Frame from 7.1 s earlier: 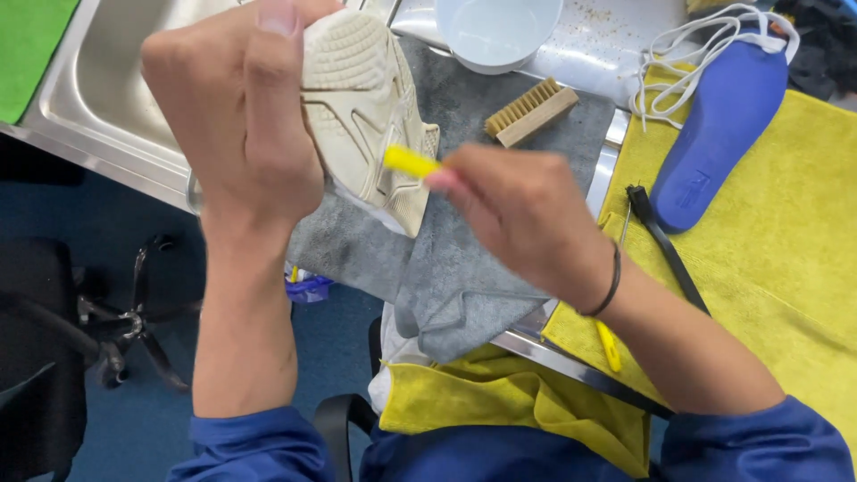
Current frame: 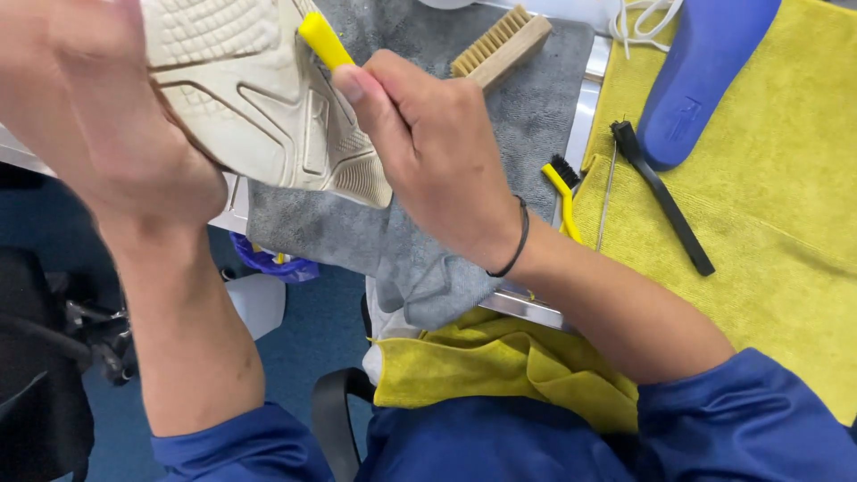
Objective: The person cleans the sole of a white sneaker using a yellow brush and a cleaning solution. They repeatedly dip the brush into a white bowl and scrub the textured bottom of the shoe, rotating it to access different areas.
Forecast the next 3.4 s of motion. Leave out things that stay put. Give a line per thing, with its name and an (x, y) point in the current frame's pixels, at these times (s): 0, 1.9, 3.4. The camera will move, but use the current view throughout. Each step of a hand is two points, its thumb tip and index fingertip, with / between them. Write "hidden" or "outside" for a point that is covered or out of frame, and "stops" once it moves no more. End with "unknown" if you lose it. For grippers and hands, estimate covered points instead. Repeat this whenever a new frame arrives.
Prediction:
white sneaker: (265, 96) (235, 93) (254, 101)
yellow brush with light bristles: (340, 62) (326, 69) (339, 138)
left hand: outside/(132, 61) (139, 2)/outside outside
right hand: (354, 99)/(371, 143) (331, 92)/(376, 115) (338, 148)/(381, 157)

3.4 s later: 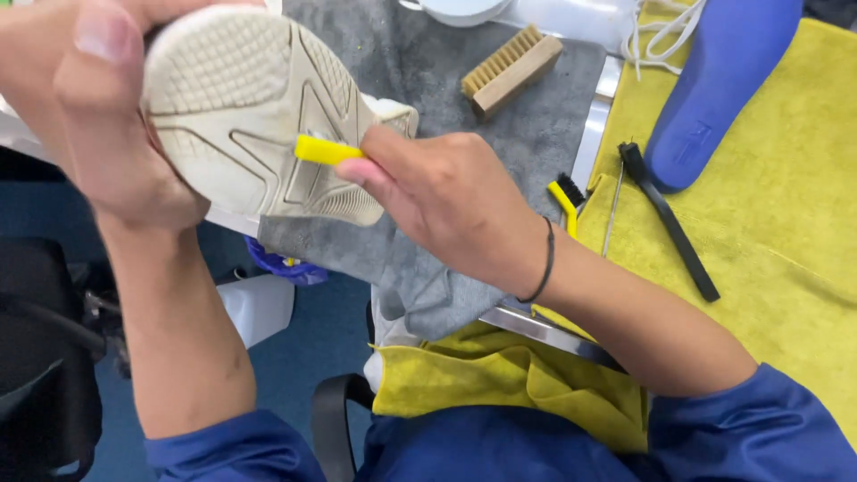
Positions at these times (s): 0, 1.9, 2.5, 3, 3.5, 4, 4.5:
white sneaker: (270, 120) (312, 98) (323, 110) (269, 79) (295, 67) (370, 56) (372, 62)
yellow brush with light bristles: (348, 155) (380, 121) (423, 122) outside outside outside outside
left hand: (97, 18)/(249, 26) (207, 59)/outside (245, 29)/(70, 27) outside outside/(196, 37) outside outside/(276, 33)
right hand: (347, 165)/(387, 174) (371, 153)/(443, 166) (422, 108)/(488, 135) outside outside unknown

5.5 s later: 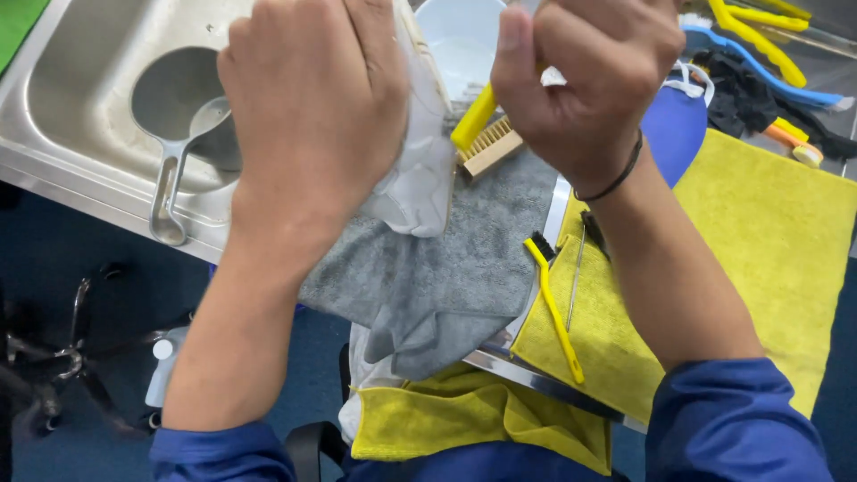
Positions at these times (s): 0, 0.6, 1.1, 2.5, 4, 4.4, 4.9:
white sneaker: (420, 127) (421, 131) (428, 141) (387, 181) (332, 196) (322, 236) (397, 249)
yellow brush with light bristles: (493, 96) (498, 77) (500, 45) (444, 142) (414, 203) (401, 189) (403, 255)
left hand: outside/(348, 55) outside/(338, 48) outside/(356, 104) (304, 101)/(363, 121) (203, 133)/(283, 128) (198, 211)/(257, 168) (306, 350)/(350, 271)
right hand: (503, 26)/(560, 109) outside/(571, 82) outside/(563, 22) (448, 58)/(499, 145) (418, 210)/(445, 231) (409, 197)/(431, 220) (407, 266)/(424, 288)

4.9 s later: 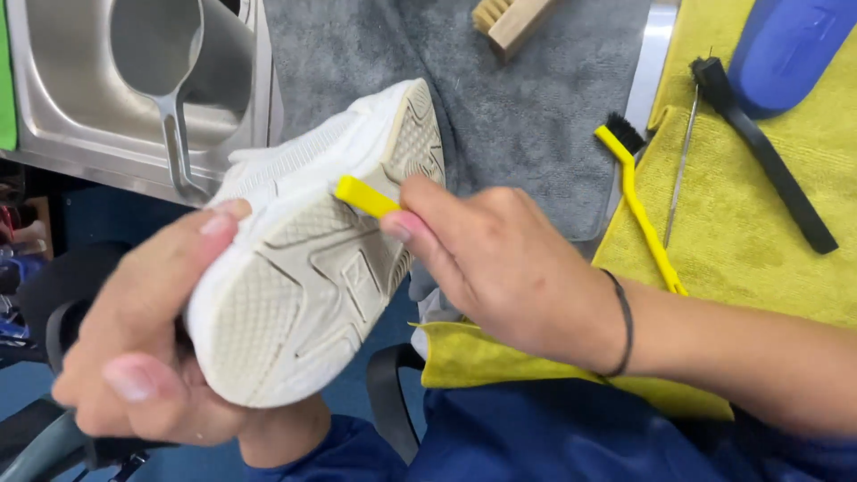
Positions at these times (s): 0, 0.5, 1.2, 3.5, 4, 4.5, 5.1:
white sneaker: (321, 241) (352, 257) (358, 245) hidden hidden (249, 35) (215, 45)
yellow brush with light bristles: (388, 209) (381, 214) (384, 181) outside (382, 30) (366, 48) (353, 131)
left hand: (232, 397)/(137, 370) (203, 411)/(250, 264) (194, 358)/(178, 333) unknown
right hand: (392, 226)/(428, 245) (382, 241)/(410, 238) (389, 204)/(413, 201) outside outside/(457, 24) outside outside/(418, 18)

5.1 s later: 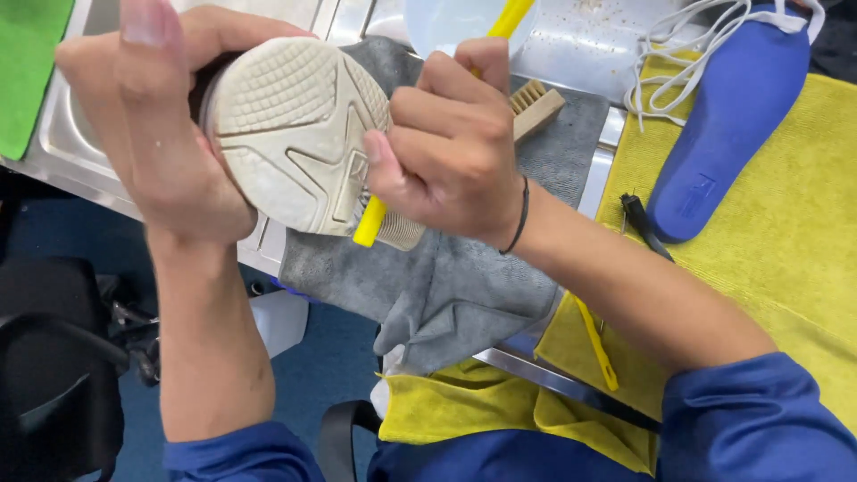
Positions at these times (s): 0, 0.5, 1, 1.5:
yellow brush with light bristles: (380, 204) (395, 141) (387, 123) (372, 206)
left hand: (157, 20)/(304, 31) (183, 34)/(291, 37) unknown
right hand: (386, 89)/(442, 137) (390, 83)/(437, 131) (389, 49)/(443, 105) (373, 73)/(419, 122)

